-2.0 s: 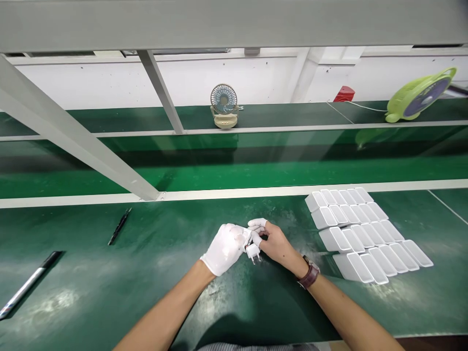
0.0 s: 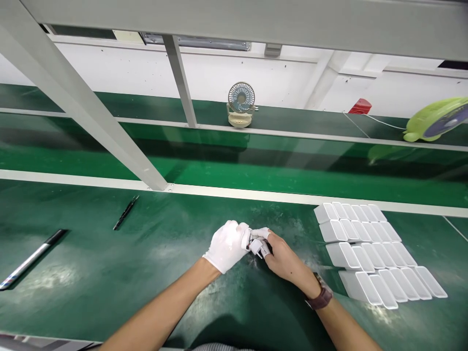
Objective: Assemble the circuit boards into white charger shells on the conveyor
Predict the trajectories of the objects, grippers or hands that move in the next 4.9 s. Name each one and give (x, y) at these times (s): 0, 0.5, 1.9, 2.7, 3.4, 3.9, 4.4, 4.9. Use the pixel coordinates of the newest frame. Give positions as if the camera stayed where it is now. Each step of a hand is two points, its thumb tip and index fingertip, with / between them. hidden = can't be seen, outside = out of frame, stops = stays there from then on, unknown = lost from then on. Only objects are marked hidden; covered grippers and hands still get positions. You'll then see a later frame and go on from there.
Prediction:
white charger shell with circuit board and plug cap: (251, 241) (250, 240) (249, 238) (250, 237) (251, 233) (246, 246) (242, 248) (238, 245)
left hand: (246, 235)/(244, 238) (247, 237)/(243, 238) (247, 237)/(243, 237) (250, 239)/(246, 240) (247, 240)/(249, 222) (248, 241)/(247, 218) (251, 239)/(245, 213) (251, 240)/(249, 213)
right hand: (267, 250)/(249, 237) (264, 245)/(250, 232) (267, 245)/(249, 229) (267, 237)/(254, 227) (256, 244)/(250, 229) (254, 241)/(252, 231) (261, 227)/(255, 228) (258, 228)/(250, 227)

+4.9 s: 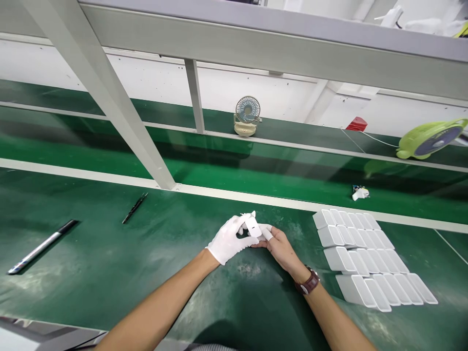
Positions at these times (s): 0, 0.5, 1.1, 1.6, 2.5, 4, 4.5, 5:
white charger shell with circuit board and plug cap: (252, 226) (250, 230) (247, 206) (212, 170) (119, 157) stops
white charger shell: (349, 289) (349, 289) (349, 289) (349, 289) (349, 289) (353, 274) (343, 279) (298, 230)
left hand: (254, 239)/(253, 213) (249, 237)/(247, 232) (245, 211)/(238, 209) (212, 180)/(206, 174) (288, 195)/(284, 183) (365, 300)/(362, 288) (355, 305)/(337, 278) (310, 246)/(296, 244)
right hand: (261, 228)/(253, 227) (263, 234)/(260, 223) (263, 240)/(253, 233) (263, 241)/(253, 235) (259, 239)/(255, 229) unknown

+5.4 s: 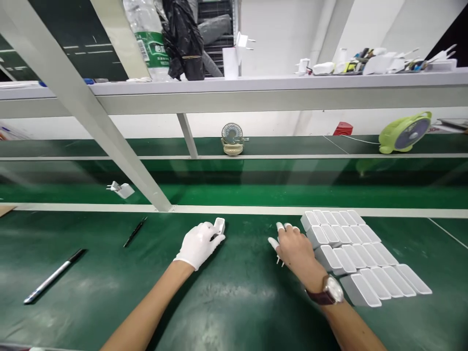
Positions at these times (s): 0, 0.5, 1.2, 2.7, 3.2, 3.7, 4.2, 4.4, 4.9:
circuit board with wired white plug cap: (280, 255) (252, 263) (241, 248) (240, 240) (239, 242) stops
white charger shell: (219, 227) (224, 230) (221, 230) (229, 243) (234, 246) stops
left hand: (221, 235)/(217, 234) (229, 242)/(221, 216) (230, 247)/(217, 214) (229, 248)/(228, 222) (232, 249)/(235, 227) (234, 250)/(237, 229) (234, 251)/(237, 231) stops
right hand: (273, 237)/(277, 227) (247, 251)/(244, 235) (249, 258)/(241, 237) (252, 251)/(246, 231) (250, 253)/(245, 234) stops

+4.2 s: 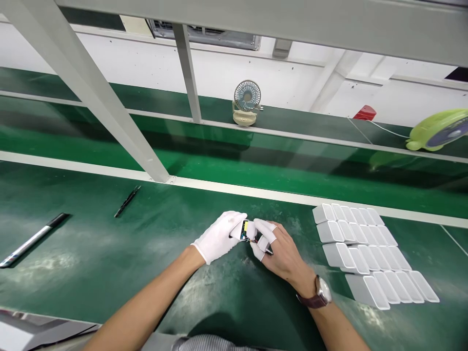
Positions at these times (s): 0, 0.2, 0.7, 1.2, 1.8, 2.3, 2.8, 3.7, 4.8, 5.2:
circuit board with wired white plug cap: (248, 230) (248, 231) (248, 230) (248, 230) (247, 229) (247, 229) (239, 235) (239, 225) (232, 231) (232, 235)
left hand: (240, 235)/(248, 216) (241, 236)/(246, 217) (241, 235)/(247, 218) (241, 233)/(248, 219) (240, 234)/(248, 219) (240, 234)/(248, 219) (243, 240)/(247, 225) (240, 233)/(240, 210) (241, 241)/(242, 222) (242, 245)/(242, 226)
right hand: (257, 242)/(256, 222) (258, 243)/(256, 223) (257, 243)/(256, 223) (257, 243)/(255, 223) (258, 244)/(253, 225) (256, 243)/(252, 224) (262, 240)/(258, 224) (251, 242)/(242, 232) (247, 248)/(242, 231) (247, 253)/(241, 236)

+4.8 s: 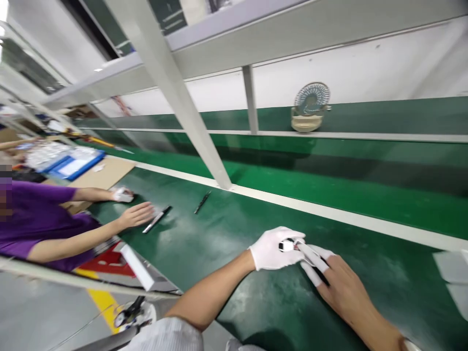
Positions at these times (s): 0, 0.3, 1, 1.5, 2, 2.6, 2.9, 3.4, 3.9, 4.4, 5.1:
circuit board with wired white plug cap: (292, 245) (294, 246) (295, 245) (293, 247) (289, 245) (298, 230) (296, 233) (296, 232) (293, 237) (285, 234) (251, 173)
white charger shell: (296, 246) (298, 246) (300, 247) (301, 250) (297, 249) (303, 243) (304, 246) (302, 246) (297, 243) (289, 240) (256, 176)
left hand: (303, 259)/(304, 237) (303, 263)/(304, 242) (304, 269)/(305, 246) (302, 273)/(302, 239) (294, 253)/(302, 240) (305, 264)/(303, 230) (308, 267)/(305, 238) (306, 263)/(302, 233) (300, 255)/(300, 242) (295, 255)/(298, 245) (272, 180)/(267, 176)

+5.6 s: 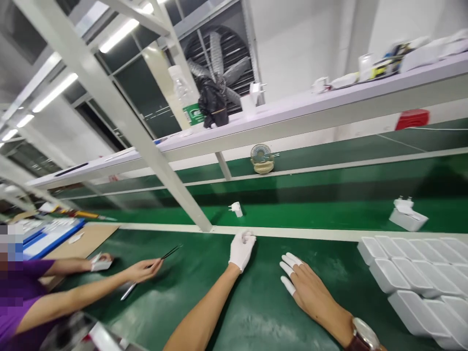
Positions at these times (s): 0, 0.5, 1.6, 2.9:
thin black pen: (170, 253) (170, 253) (186, 252) (186, 251)
left hand: (253, 238)/(249, 230) (232, 265)/(231, 254) (181, 264)/(189, 254) (179, 258)/(179, 250)

